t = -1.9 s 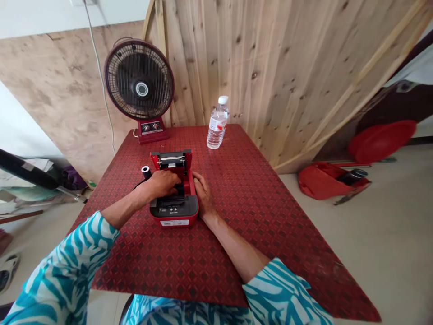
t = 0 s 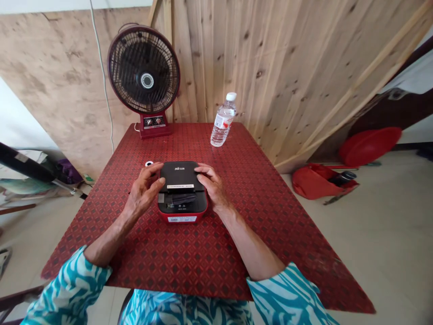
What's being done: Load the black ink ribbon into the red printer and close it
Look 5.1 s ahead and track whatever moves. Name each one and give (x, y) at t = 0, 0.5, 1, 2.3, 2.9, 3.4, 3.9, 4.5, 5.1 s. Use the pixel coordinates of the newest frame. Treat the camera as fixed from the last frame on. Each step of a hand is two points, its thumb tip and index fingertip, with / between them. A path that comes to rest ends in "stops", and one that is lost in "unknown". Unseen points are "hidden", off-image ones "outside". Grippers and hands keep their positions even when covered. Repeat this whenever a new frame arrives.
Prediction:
black ink ribbon roll with white core: (183, 200) (183, 200) (183, 200) (183, 200) (182, 190) (172, 173) (137, 162) stops
black ink ribbon roll with white core: (150, 165) (150, 165) (150, 165) (150, 165) (150, 165) (150, 165) (150, 165) (150, 165) (169, 177)
left hand: (163, 181)/(164, 167) (168, 183)/(161, 164) (160, 196)/(164, 167) (161, 197)/(164, 169) (179, 186)/(183, 187) (166, 175)/(175, 155) (140, 162)/(137, 156) (147, 173)/(151, 162) (170, 183)/(168, 170)

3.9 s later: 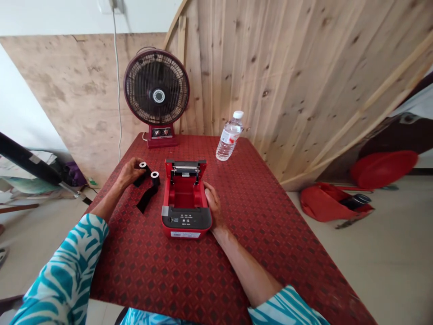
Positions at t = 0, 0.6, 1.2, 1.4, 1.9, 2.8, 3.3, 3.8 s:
black ink ribbon roll with white core: (156, 180) (156, 180) (174, 189) (187, 195) (182, 199) (188, 196) (186, 198) (183, 201)
left hand: (146, 170)/(143, 164) (151, 182)/(157, 171) (176, 196)/(174, 182) (192, 202)/(191, 190) (189, 199)/(187, 194) (187, 222)/(189, 224) (181, 229)/(188, 231) (175, 231)/(189, 231)
right hand: (206, 190)/(200, 183) (206, 189)/(200, 182) (206, 188)/(200, 181) (206, 188)/(199, 181) (206, 188)/(200, 181) (206, 188)/(200, 181) (206, 188)/(200, 181) (210, 172)/(199, 173)

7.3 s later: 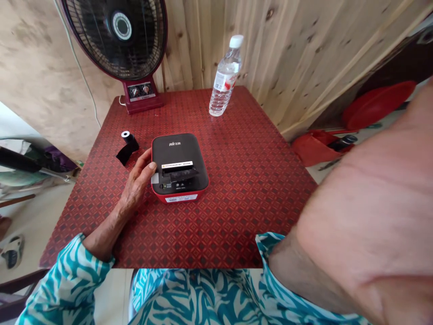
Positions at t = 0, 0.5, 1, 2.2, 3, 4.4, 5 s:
left hand: (154, 162)/(155, 149) (155, 162)/(156, 148) (135, 150)/(133, 138) (149, 162)/(145, 145) (152, 171)/(148, 148) (155, 176)/(156, 153) (156, 168)/(154, 145)

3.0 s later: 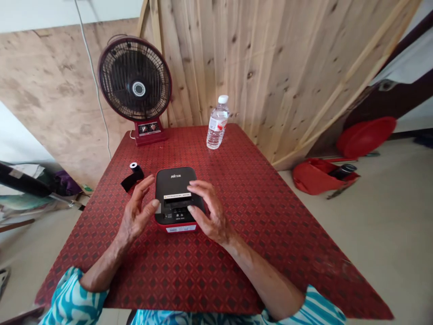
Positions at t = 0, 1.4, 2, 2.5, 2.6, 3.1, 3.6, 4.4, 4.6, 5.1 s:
black ink ribbon roll with white core: (137, 172) (137, 172) (137, 172) (137, 172) (137, 172) (137, 172) (134, 170) (130, 168) (138, 175) (176, 189)
black ink ribbon roll with white core: (179, 205) (179, 205) (179, 205) (177, 194) (177, 192) (127, 156) (149, 167) stops
left hand: (156, 201)/(154, 180) (158, 206)/(160, 184) (160, 199)/(159, 178) (177, 195)/(184, 194) (178, 198)/(187, 194) (128, 161)/(127, 147) (149, 168)/(150, 163) (131, 168)/(132, 164) (136, 179)/(140, 169) (176, 193)/(180, 186)
right hand: (192, 207)/(187, 191) (203, 187)/(196, 176) (202, 186)/(194, 178) stops

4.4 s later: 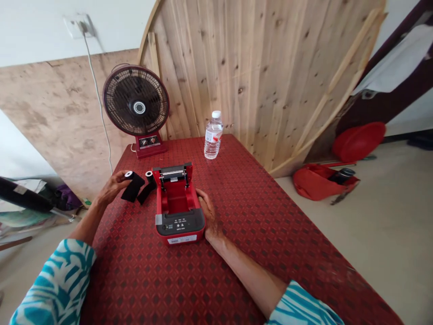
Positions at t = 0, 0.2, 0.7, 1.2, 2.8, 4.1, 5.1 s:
black ink ribbon roll with white core: (132, 180) (141, 186) (178, 200) (180, 205) (177, 205) (180, 220) (180, 220)
left hand: (134, 180)/(134, 175) (138, 190)/(142, 180) (177, 203)/(181, 196) (179, 208)/(184, 203) (177, 238)/(183, 230) (159, 216)/(158, 191) (161, 217)/(161, 190)
right hand: (200, 197)/(193, 190) (200, 196)/(193, 189) (200, 196)/(193, 188) (200, 197)/(193, 189) (197, 162)/(184, 168) (200, 195)/(195, 187) (200, 197)/(193, 188)

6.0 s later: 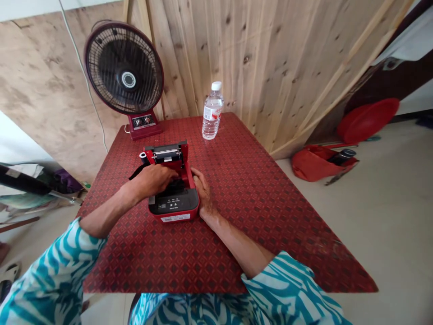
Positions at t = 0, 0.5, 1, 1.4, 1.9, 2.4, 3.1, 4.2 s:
black ink ribbon roll with white core: (174, 184) (174, 185) (114, 165) (128, 171) (133, 170) stops
black ink ribbon roll with white core: (144, 160) (144, 160) (144, 160) (144, 160) (143, 159) (160, 178) (175, 183) (171, 183)
left hand: (171, 181)/(180, 183) (168, 186)/(177, 182) (119, 165)/(114, 155) (133, 173)/(129, 165) (148, 161)/(146, 158) (157, 184)/(159, 172) (176, 185)/(179, 182) (168, 217)/(176, 209)
right hand: (195, 176)/(188, 169) (195, 176)/(188, 169) (195, 176)/(189, 170) (194, 176)/(189, 170) (193, 175)/(188, 169) (194, 175)/(188, 168) (194, 175)/(187, 168) (196, 141)/(180, 149)

